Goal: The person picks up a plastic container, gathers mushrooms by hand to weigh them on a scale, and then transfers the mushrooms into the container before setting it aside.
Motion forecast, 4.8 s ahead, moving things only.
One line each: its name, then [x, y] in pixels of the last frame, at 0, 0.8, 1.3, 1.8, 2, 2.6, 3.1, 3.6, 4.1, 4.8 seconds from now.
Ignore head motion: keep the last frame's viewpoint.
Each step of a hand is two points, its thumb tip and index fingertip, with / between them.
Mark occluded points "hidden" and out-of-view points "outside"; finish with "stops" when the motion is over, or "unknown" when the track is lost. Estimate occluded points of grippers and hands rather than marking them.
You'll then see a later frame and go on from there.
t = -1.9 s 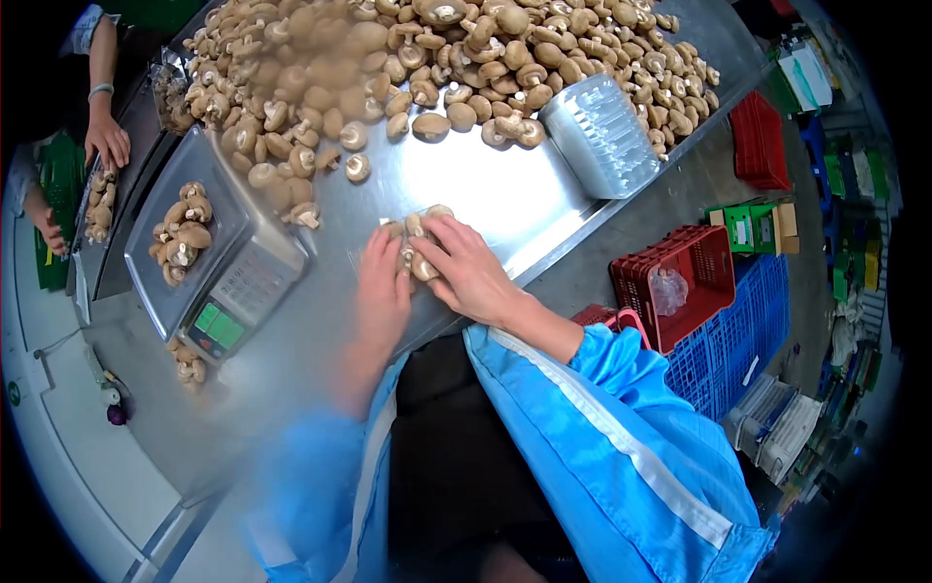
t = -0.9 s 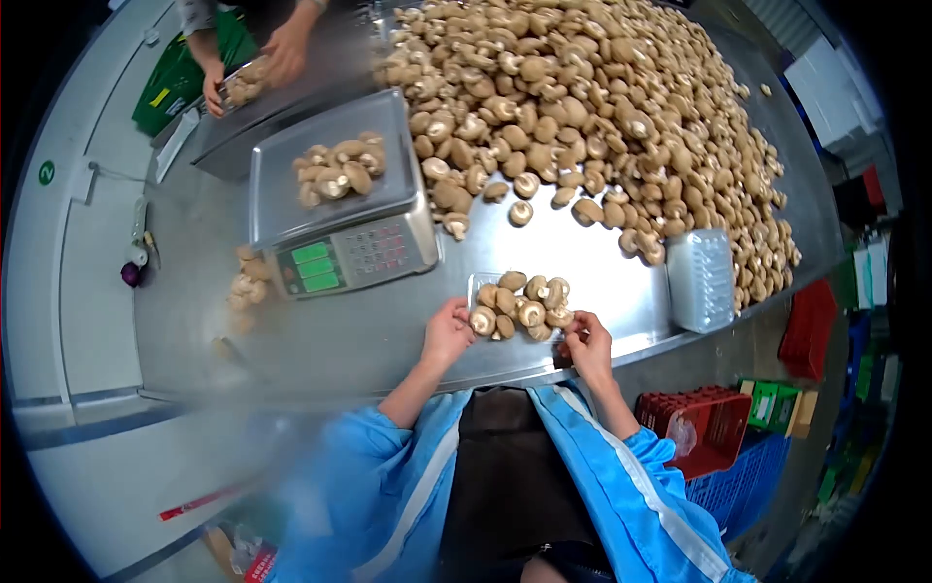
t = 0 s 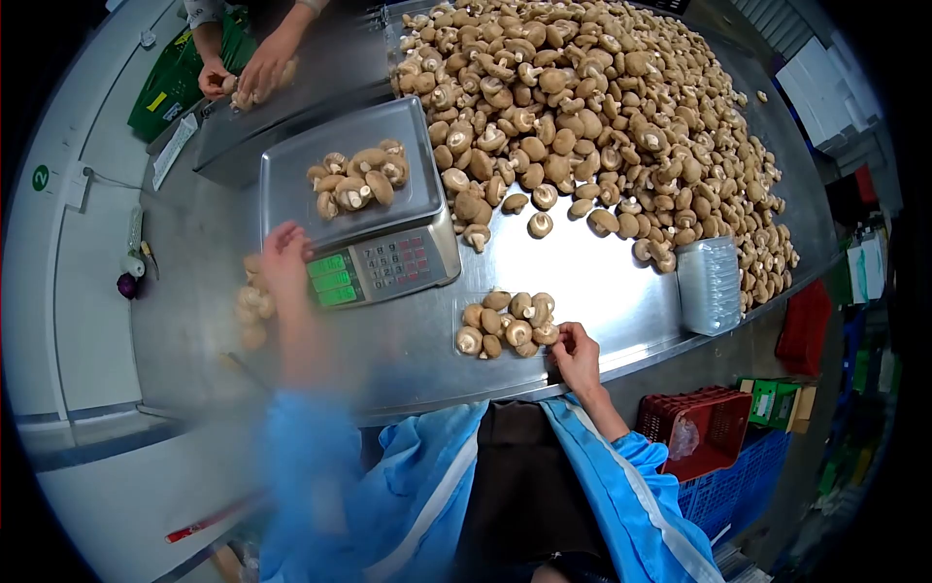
clear tray filled with mushrooms: [507, 324] [511, 327] [515, 326] [520, 324] [518, 325] [511, 320] [444, 274] [384, 185] stops
clear tray filled with mushrooms: [357, 178] [344, 185] [222, 224] [222, 259] stops
brown mushroom: hidden hidden hidden hidden hidden hidden hidden hidden [456, 190] [372, 218]
left hand: [295, 233]/[290, 221] [300, 210]/[300, 212] [208, 270]/[209, 267] [215, 295]/[218, 292] [205, 302]/[206, 299] [462, 336]/[461, 325] [390, 298]/[386, 281] [323, 223]/[324, 212] [447, 277]/[449, 264] [380, 215]/[370, 192]
right hand: [555, 344]/[557, 332] [557, 339]/[561, 334] [558, 335]/[561, 333] [560, 332]/[561, 332] [559, 328]/[560, 330] [556, 332]/[557, 327] [511, 287]/[510, 275] [452, 187]/[454, 175] [463, 198]/[453, 175] [428, 268]/[426, 228]

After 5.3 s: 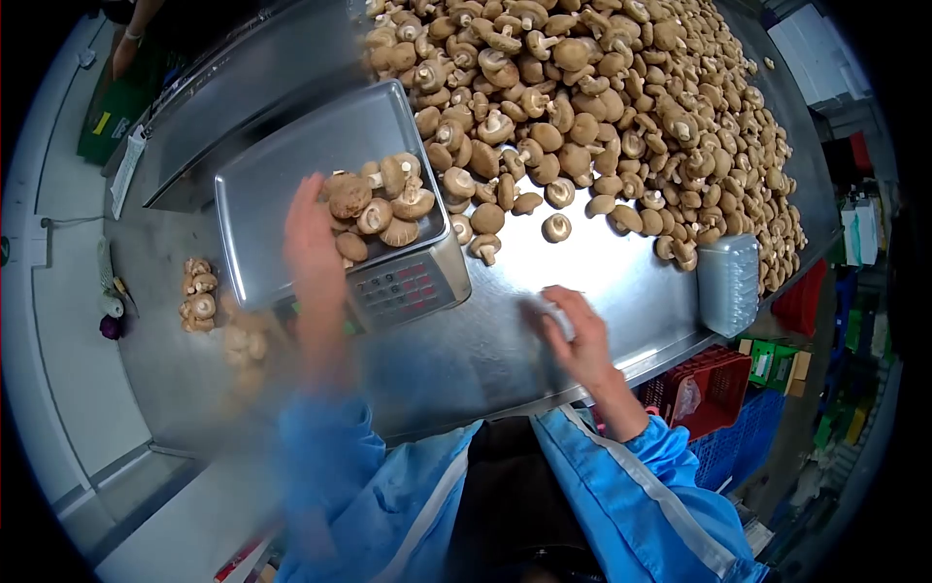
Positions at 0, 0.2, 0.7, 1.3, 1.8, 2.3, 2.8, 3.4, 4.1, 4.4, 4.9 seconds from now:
clear plastic tray: hidden hidden hidden hidden [692, 327] [582, 355] [578, 334] [577, 264] [569, 195] [579, 218] [447, 224]
bunch of brown mushrooms: hidden hidden hidden hidden hidden hidden hidden [562, 196] [562, 193] [572, 216] [445, 224]
brown mushroom: hidden hidden hidden hidden hidden hidden hidden hidden hidden [512, 206] [360, 185]
left hand: [317, 210]/[318, 179] [280, 258]/[292, 231] [498, 310]/[496, 290] [606, 356]/[609, 331] [600, 364]/[594, 320] [559, 352]/[552, 312] [529, 343]/[514, 308] [529, 269]/[526, 267] [515, 218]/[518, 213] [531, 253]/[523, 237] [384, 285]/[370, 231]
right hand: [551, 320]/[546, 295] [698, 278]/[718, 253] [726, 297]/[758, 266] [721, 296]/[763, 271] [694, 342]/[710, 305] [601, 336]/[594, 322] [621, 329]/[613, 321] [614, 267]/[604, 254] [607, 208]/[600, 207] [623, 232]/[612, 219] [513, 233]/[509, 211]

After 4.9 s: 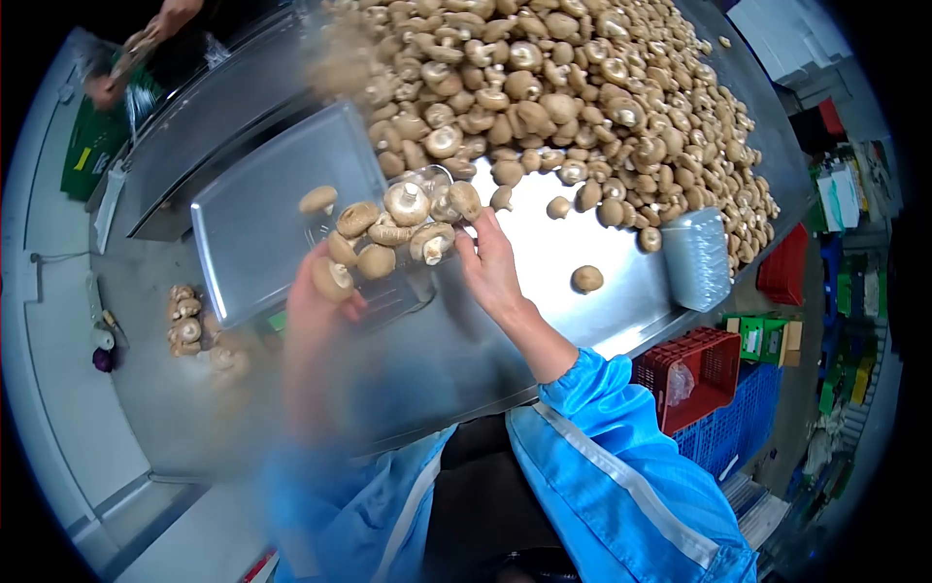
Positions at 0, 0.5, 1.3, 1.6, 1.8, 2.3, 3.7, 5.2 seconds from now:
clear plastic tray: [396, 226] [304, 242] [286, 229] [274, 233] [284, 233] stops
bunch of brown mushrooms: [396, 227] [327, 236] [317, 231] stops
brown mushroom: [317, 200] [317, 200] [288, 154] [284, 172] [280, 187] [271, 236] [291, 233] hidden
left hand: [346, 289]/[331, 241] [276, 284]/[273, 253] [277, 166]/[275, 152] [286, 173]/[282, 141] [275, 161]/[276, 138] [273, 256]/[265, 222] [291, 268]/[255, 230] [526, 361]/[533, 343]
right hand: [460, 229]/[456, 209] [381, 241]/[400, 187] [348, 249]/[344, 202] [360, 248]/[355, 209] [375, 249]/[369, 210] [290, 268]/[272, 242] [432, 235]/[424, 194] [691, 274]/[725, 243]

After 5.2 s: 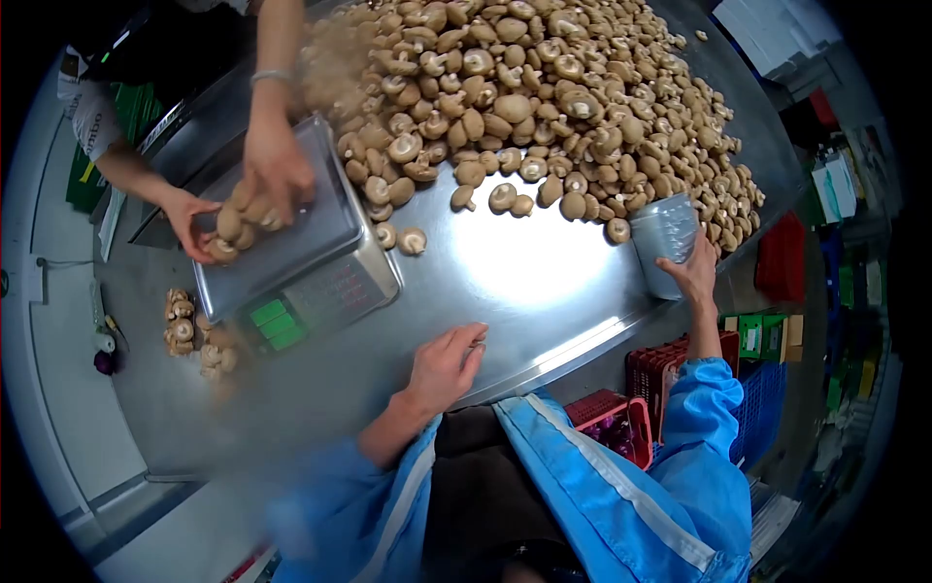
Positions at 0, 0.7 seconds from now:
left hand: [478, 349]/[484, 330] [514, 351]/[524, 335]

